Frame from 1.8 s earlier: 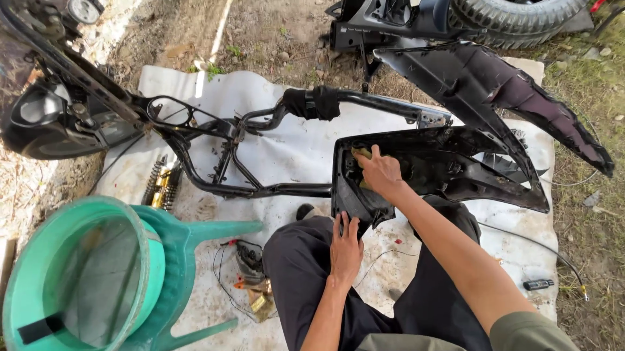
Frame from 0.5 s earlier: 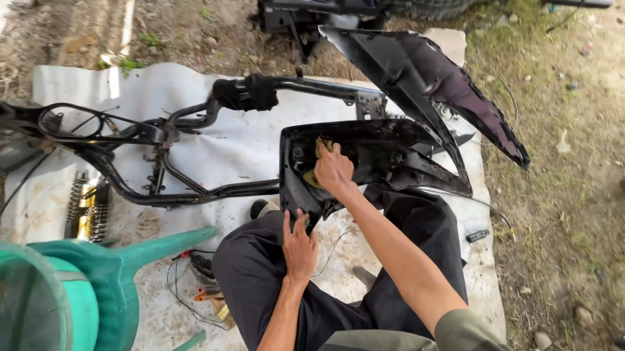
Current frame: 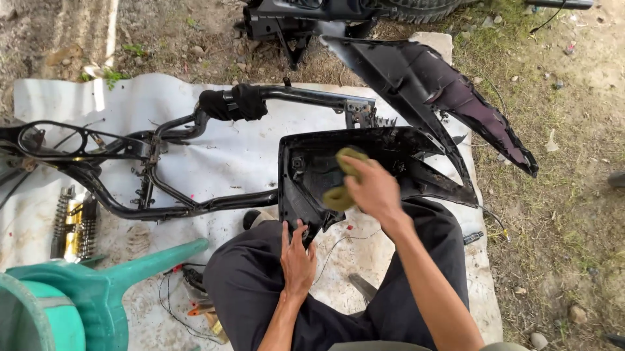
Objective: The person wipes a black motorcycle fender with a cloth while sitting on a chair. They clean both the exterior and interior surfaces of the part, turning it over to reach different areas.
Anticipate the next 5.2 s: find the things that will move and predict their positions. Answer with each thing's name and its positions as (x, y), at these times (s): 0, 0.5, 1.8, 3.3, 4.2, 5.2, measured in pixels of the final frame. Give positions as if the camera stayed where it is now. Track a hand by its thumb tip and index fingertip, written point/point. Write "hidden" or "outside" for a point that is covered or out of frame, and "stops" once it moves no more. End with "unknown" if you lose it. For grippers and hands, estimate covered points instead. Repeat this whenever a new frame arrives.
black motorcycle fender: (381, 151) (380, 158) (334, 125) (307, 134) (321, 133) (313, 139)
olive green cloth: (344, 178) (391, 216) (385, 145) (346, 183) (357, 181) (354, 183)
left hand: (312, 244)/(305, 228) (316, 244)/(309, 230) (306, 189)/(294, 182) (310, 193)/(292, 185) (311, 191)/(314, 168) (323, 194)/(321, 178)
right hand: (351, 179)/(344, 157) (417, 189)/(407, 205) (391, 106)/(397, 113) (349, 192)/(352, 172) (359, 198)/(372, 182) (360, 197)/(368, 177)

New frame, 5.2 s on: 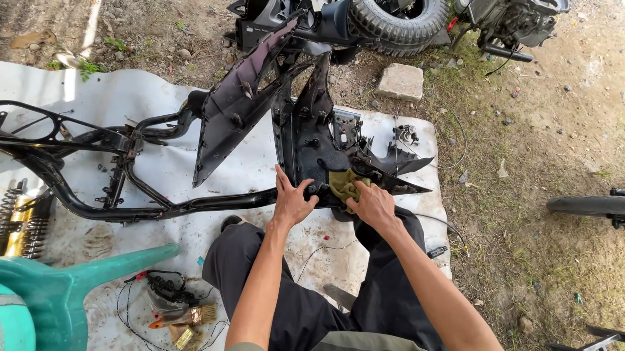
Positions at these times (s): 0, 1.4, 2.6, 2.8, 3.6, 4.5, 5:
olive green cloth: (344, 185) (334, 209) (337, 189) (344, 186) (343, 179) (337, 176) (333, 178)
right hand: (350, 198)/(357, 181) (334, 213)/(335, 203) (344, 198)/(355, 186) (350, 193)/(368, 171) (346, 188)/(360, 165) (344, 182)/(353, 170) (338, 187)/(345, 172)

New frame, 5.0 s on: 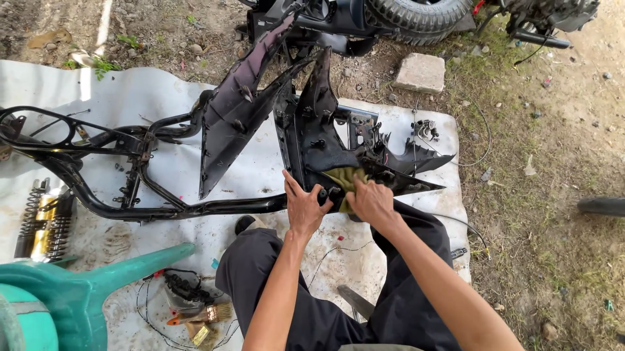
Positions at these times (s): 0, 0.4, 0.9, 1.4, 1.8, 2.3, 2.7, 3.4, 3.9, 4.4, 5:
black motorcycle fender: (312, 142) (331, 145) (344, 147) (338, 146) (337, 145) (337, 147) (343, 155) (344, 162) stops
olive green cloth: (345, 181) (350, 196) (364, 204) (366, 196) (366, 194) (364, 196) (310, 93) (318, 105) (335, 120) (315, 121) (323, 120)
left hand: (335, 196)/(321, 187) (338, 204)/(330, 190) (349, 213)/(345, 197) (351, 209)/(341, 190) (331, 193)/(318, 172) (312, 163)/(298, 146) (316, 166)/(304, 146) (322, 168)/(311, 146) stops
right hand: (351, 191)/(358, 174) (355, 204)/(362, 199) (368, 211)/(380, 210) (371, 201)/(379, 198) (371, 199)/(378, 197) (374, 194)/(377, 196) (310, 104)/(315, 86) (326, 110)/(327, 104) (344, 109)/(356, 113) (326, 129)/(324, 127) (333, 116)/(335, 119)

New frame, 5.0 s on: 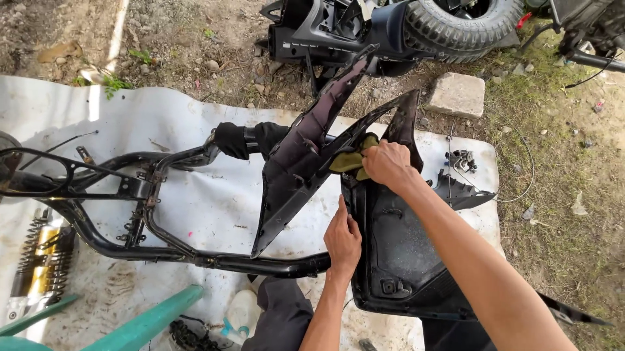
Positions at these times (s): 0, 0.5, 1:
olive green cloth: (353, 160) (388, 152) (358, 183)
right hand: (366, 157)/(367, 158) (400, 175)/(399, 157) (366, 189)/(366, 171)

